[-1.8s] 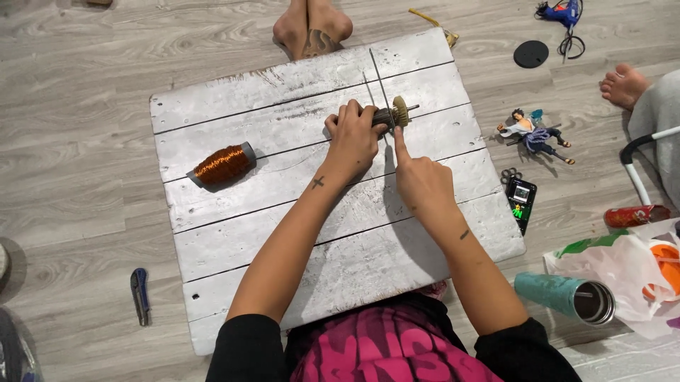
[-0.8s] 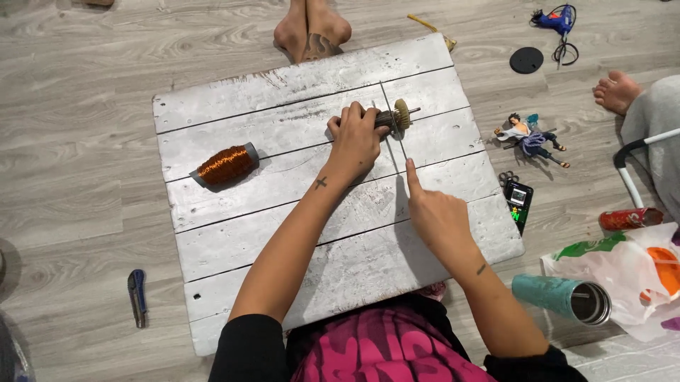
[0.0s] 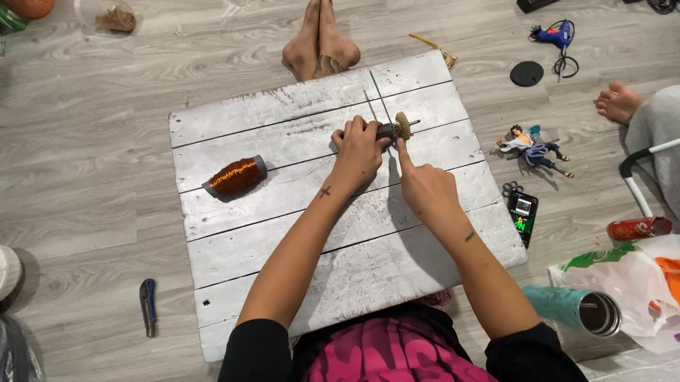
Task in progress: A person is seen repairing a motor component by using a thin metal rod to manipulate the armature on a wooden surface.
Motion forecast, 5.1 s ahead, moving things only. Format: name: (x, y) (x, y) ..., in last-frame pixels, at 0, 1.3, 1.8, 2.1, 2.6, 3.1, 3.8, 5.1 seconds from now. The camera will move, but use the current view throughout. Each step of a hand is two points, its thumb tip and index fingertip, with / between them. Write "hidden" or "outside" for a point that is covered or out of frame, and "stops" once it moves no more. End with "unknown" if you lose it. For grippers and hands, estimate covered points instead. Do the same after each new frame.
thin teal hacksaw blade: (388, 115) (397, 140) (401, 148) (389, 116) (389, 117) (412, 165) (392, 137) (399, 143)
right hand: (415, 180)/(404, 145) (422, 205)/(411, 168) (428, 211)/(417, 175) (412, 181)/(404, 147) (414, 181)/(405, 147) (444, 236)/(433, 194) (416, 201)/(408, 166) (420, 206)/(413, 173)

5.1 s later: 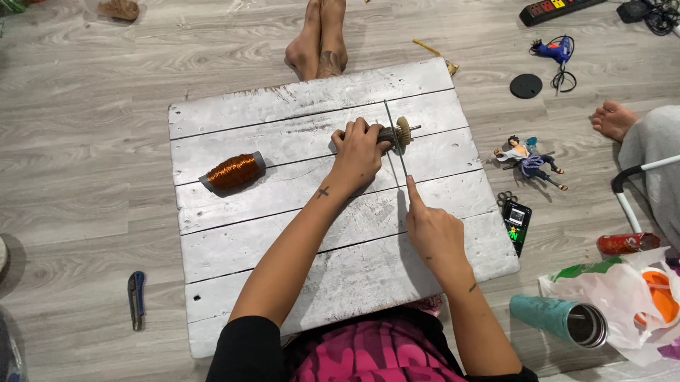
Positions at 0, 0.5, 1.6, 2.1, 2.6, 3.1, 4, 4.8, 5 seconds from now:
thin teal hacksaw blade: (398, 146) (391, 126) (399, 158) (399, 163) (395, 143) (390, 127) (390, 122) (395, 135) (393, 134)
right hand: (417, 209)/(411, 176) (410, 193)/(403, 159) (421, 222)/(412, 185) (420, 230)/(412, 191) (415, 214)/(407, 176) (409, 196)/(402, 159) (410, 193)/(404, 157) (418, 200)/(409, 165) (415, 203)/(406, 166)

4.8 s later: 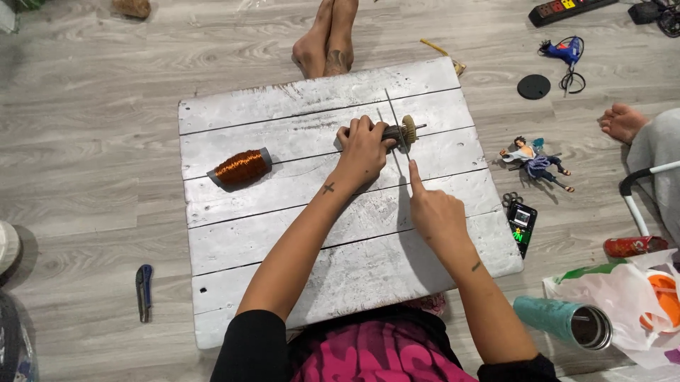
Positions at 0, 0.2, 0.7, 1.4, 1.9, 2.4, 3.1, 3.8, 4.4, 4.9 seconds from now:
thin teal hacksaw blade: (401, 132) (399, 130) (404, 147) (396, 121) (398, 129) (400, 137) (406, 149) (399, 128) (396, 117) (399, 132)
right hand: (423, 197)/(414, 161) (420, 200)/(411, 163) (424, 210)/(416, 174) (419, 194)/(410, 155) (420, 200)/(410, 160) (415, 210)/(415, 169) (427, 218)/(416, 177) (422, 194)/(413, 157) (418, 185)/(409, 148) (423, 201)/(412, 162)

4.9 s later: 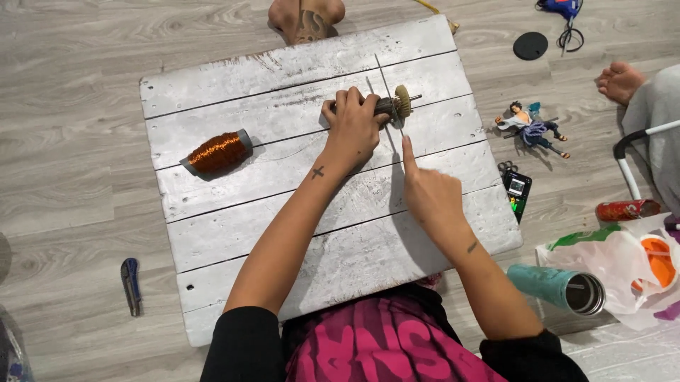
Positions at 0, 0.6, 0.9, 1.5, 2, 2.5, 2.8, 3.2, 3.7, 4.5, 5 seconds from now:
thin teal hacksaw blade: (392, 103) (392, 95) (393, 102) (399, 130) (396, 119) (393, 109) (384, 84) (399, 128) (390, 97) (400, 124) (383, 82)
right hand: (419, 180)/(407, 137) (418, 171)/(407, 129) (419, 180)/(407, 138) (424, 204)/(411, 161) (421, 194)/(408, 151) (420, 187)/(407, 144) (413, 158)/(400, 118) (428, 203)/(413, 160) (419, 175)/(406, 132) (430, 197)/(416, 157) (415, 153)/(402, 115)

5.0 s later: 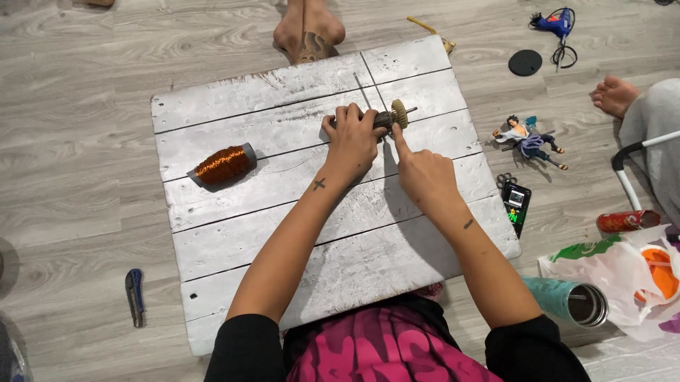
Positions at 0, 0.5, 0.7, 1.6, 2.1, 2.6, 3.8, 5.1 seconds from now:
thin teal hacksaw blade: (380, 97) (397, 133) (381, 98) (380, 92) (396, 139) (386, 109) (383, 104) (387, 117)
right hand: (412, 163)/(399, 127) (427, 202)/(413, 164) (410, 166)/(398, 129) (407, 163)/(397, 125) (428, 208)/(413, 168) (414, 183)/(401, 144) (411, 178)/(398, 140) (416, 185)/(403, 147)

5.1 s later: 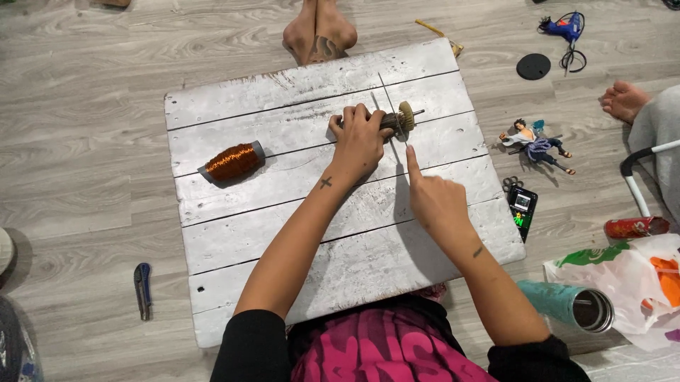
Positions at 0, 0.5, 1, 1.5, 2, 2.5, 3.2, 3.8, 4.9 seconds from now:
motor armature with beige fan: (389, 121) (389, 120) (387, 120) (379, 114) (392, 181) (340, 154) (337, 157) (343, 160) (344, 157)
thin teal hacksaw blade: (395, 117) (403, 138) (400, 134) (426, 58) (504, 36) (314, 149) (314, 152) (323, 159) (309, 156)
left hand: (389, 129)/(381, 118) (390, 128)/(382, 116) (389, 129)/(381, 117) (386, 123)/(377, 111) (402, 198)/(392, 166) (358, 160)/(353, 145) (352, 153)/(348, 144) (362, 164)/(355, 146) (365, 156)/(350, 144)
right hand: (423, 184)/(411, 146) (428, 208)/(416, 168) (426, 204)/(414, 165) (433, 129)/(443, 82) (493, 111)/(476, 110) (382, 136)/(381, 136) (374, 148)/(370, 141) (385, 166)/(383, 174) (374, 156)/(369, 152)

